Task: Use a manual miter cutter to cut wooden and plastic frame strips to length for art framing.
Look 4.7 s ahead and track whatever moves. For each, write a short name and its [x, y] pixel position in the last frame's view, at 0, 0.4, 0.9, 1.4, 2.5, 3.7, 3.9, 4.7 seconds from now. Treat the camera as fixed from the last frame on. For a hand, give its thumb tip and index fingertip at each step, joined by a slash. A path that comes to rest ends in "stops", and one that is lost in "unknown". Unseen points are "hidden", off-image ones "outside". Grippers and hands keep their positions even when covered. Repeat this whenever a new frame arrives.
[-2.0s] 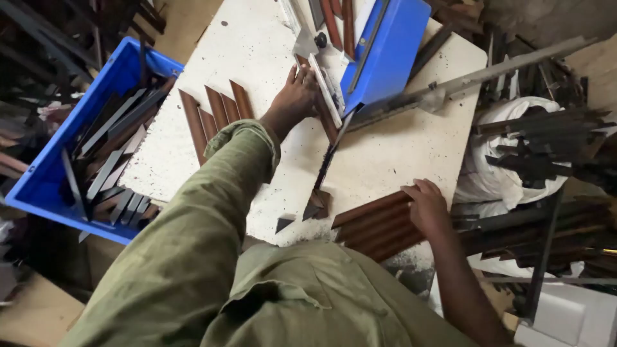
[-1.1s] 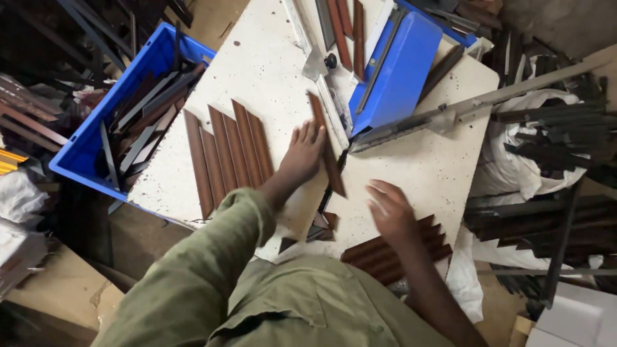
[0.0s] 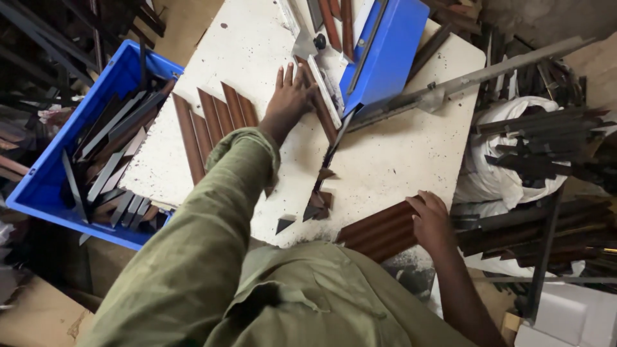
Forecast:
short brown frame strip: [320, 104] [282, 140] [222, 126] stops
short brown frame strip: [378, 219] [377, 202] [306, 136] [315, 119] [251, 164] [234, 122] stops
short brown frame strip: [382, 230] [382, 230] [382, 230] [382, 230] [380, 247] [285, 131] [302, 132] [313, 114]
left hand: [312, 109]/[317, 82] [279, 122]/[288, 122] [302, 143]/[304, 120] [316, 129]/[310, 87] [237, 155]/[261, 141] [276, 127]/[280, 100] [284, 154]/[300, 125] [307, 104]/[303, 74]
right hand: [414, 213]/[411, 196] [415, 205]/[410, 191] [360, 187]/[360, 173] [425, 223]/[429, 211] [413, 235]/[413, 227] [411, 230]/[414, 219] [411, 230]/[413, 219] [418, 231]/[419, 220]

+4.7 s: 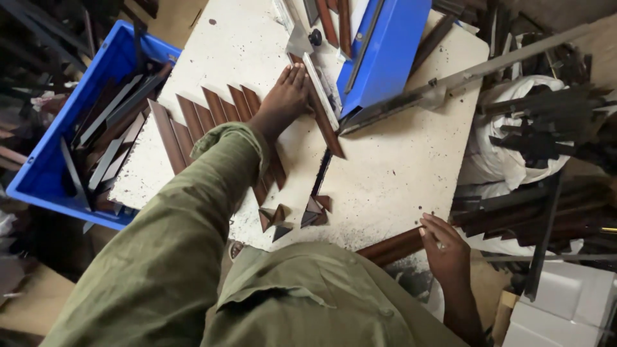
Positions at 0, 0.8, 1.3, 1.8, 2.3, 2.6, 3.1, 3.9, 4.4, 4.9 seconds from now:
short brown frame strip: [320, 111] [310, 116] [260, 105] stops
short brown frame strip: [393, 243] [388, 239] [306, 147] [315, 110] [323, 91] [327, 93] [308, 126] [227, 114] stops
short brown frame strip: [400, 253] [400, 253] [400, 253] [400, 253] [400, 253] [408, 236] [409, 196] [304, 132] [307, 113] [307, 108]
left hand: [312, 102]/[308, 72] [309, 110]/[319, 109] [301, 157]/[302, 133] [297, 112]/[311, 88] [318, 112]/[311, 76] [316, 106]/[316, 73] [303, 115]/[320, 110] [296, 131]/[303, 108] [304, 111]/[301, 82] [295, 95]/[303, 75]
right hand: [423, 231]/[424, 219] [428, 224]/[420, 216] [352, 180]/[351, 166] [404, 227]/[407, 215] [429, 237]/[431, 225] [428, 237]/[422, 220] [413, 212]/[422, 198] [365, 204]/[369, 186] [404, 224]/[411, 210] [409, 232]/[412, 221]

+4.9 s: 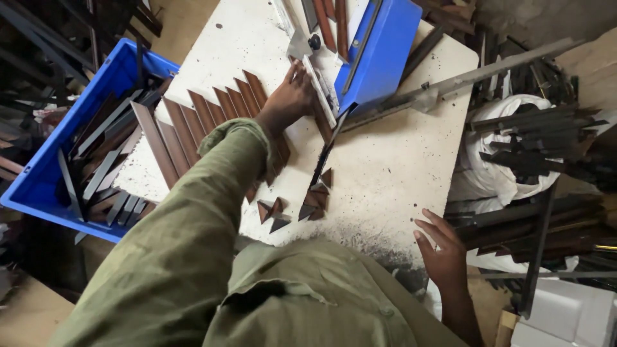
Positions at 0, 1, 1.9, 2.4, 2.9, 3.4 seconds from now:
bunch of mitered brown strips: [188, 133] [189, 180] [77, 111] hidden hidden hidden
left hand: [301, 97]/[309, 79] [222, 155]/[191, 150] [146, 301]/[120, 292] [148, 301]/[124, 290] [216, 237]/[210, 214] [204, 330]/[197, 318]
right hand: [415, 232]/[418, 221] [251, 144]/[264, 128] [139, 62]/[139, 66] [217, 222]/[202, 207] [348, 191]/[357, 173] [464, 214]/[461, 210]

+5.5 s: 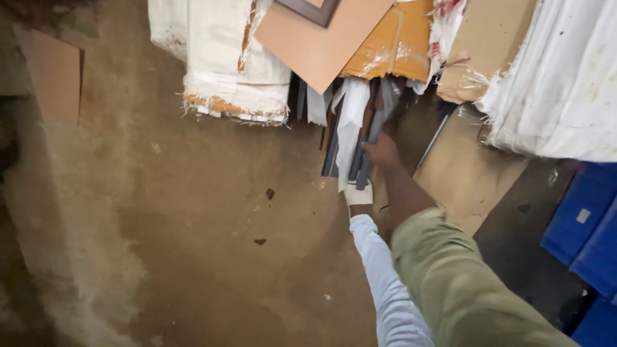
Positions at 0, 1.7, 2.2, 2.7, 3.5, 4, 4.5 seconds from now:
long brown frame molding: [370, 145] outside outside outside outside outside outside
right hand: [363, 143]/[367, 134] outside outside outside outside outside outside

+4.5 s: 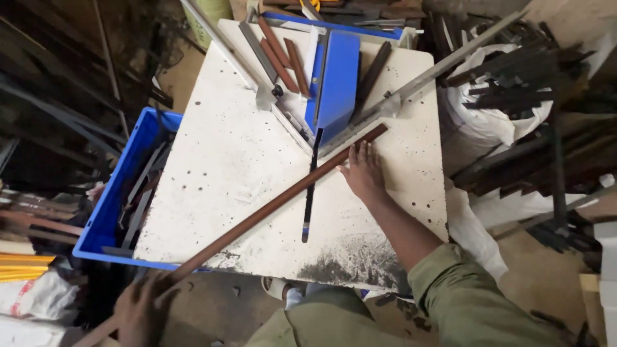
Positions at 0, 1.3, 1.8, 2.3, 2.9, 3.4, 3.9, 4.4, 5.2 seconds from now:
long brown frame molding: [236, 234] [245, 222] [211, 236] [177, 272] [239, 244] [236, 234] [215, 234] [177, 268] [232, 239]
short brown molding piece: hidden hidden hidden [342, 172] [367, 217] stops
left hand: [173, 291]/[162, 275] [222, 245]/[230, 227] [220, 239]/[226, 227] [221, 248]/[226, 237] [249, 242]/[256, 231] [224, 240]/[223, 237] [230, 230]/[230, 220] [228, 238]/[226, 237] [239, 244]/[243, 229]
right hand: [338, 166]/[355, 142] [342, 162]/[353, 141] [341, 156]/[353, 137] [348, 193]/[349, 172] [344, 174]/[348, 154] [353, 158]/[364, 136] [353, 148]/[366, 124] [351, 216]/[359, 199] [361, 170]/[357, 155]

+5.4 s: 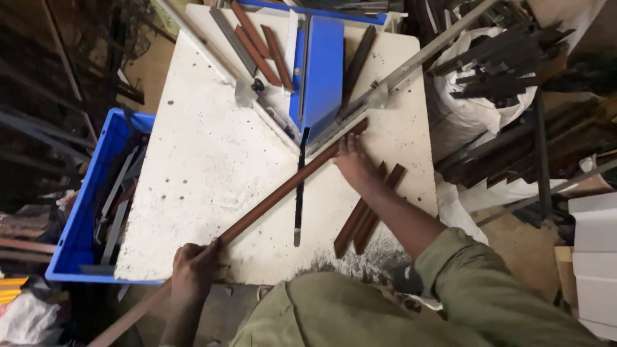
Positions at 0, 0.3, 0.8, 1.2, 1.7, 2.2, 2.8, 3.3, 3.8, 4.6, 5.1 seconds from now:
long brown frame molding: [231, 234] [232, 232] [203, 240] [164, 278] [168, 282] [208, 260] [232, 225] [202, 236] [176, 273] [224, 246] [232, 227]
short brown molding piece: hidden hidden hidden [339, 135] [341, 168] [355, 218] stops
short brown molding piece: hidden hidden hidden hidden hidden hidden hidden hidden [340, 138] [351, 220] [351, 220]
left hand: [215, 254]/[218, 237] [217, 246]/[221, 233] [222, 231]/[225, 218] [223, 236]/[226, 226] [223, 241]/[227, 232] [273, 216]/[280, 205] [218, 241]/[224, 229] [221, 230]/[225, 219] [217, 245]/[222, 235] [257, 230]/[266, 211] [222, 242]/[226, 232]
right hand: [333, 159]/[345, 135] [332, 155]/[345, 132] [340, 142]/[357, 131] [335, 168]/[335, 139] [331, 177]/[335, 164] [319, 192]/[317, 171] [340, 148]/[347, 125] [341, 137]/[350, 114] [333, 150]/[339, 140] [331, 173]/[329, 155] [338, 148]/[346, 124]

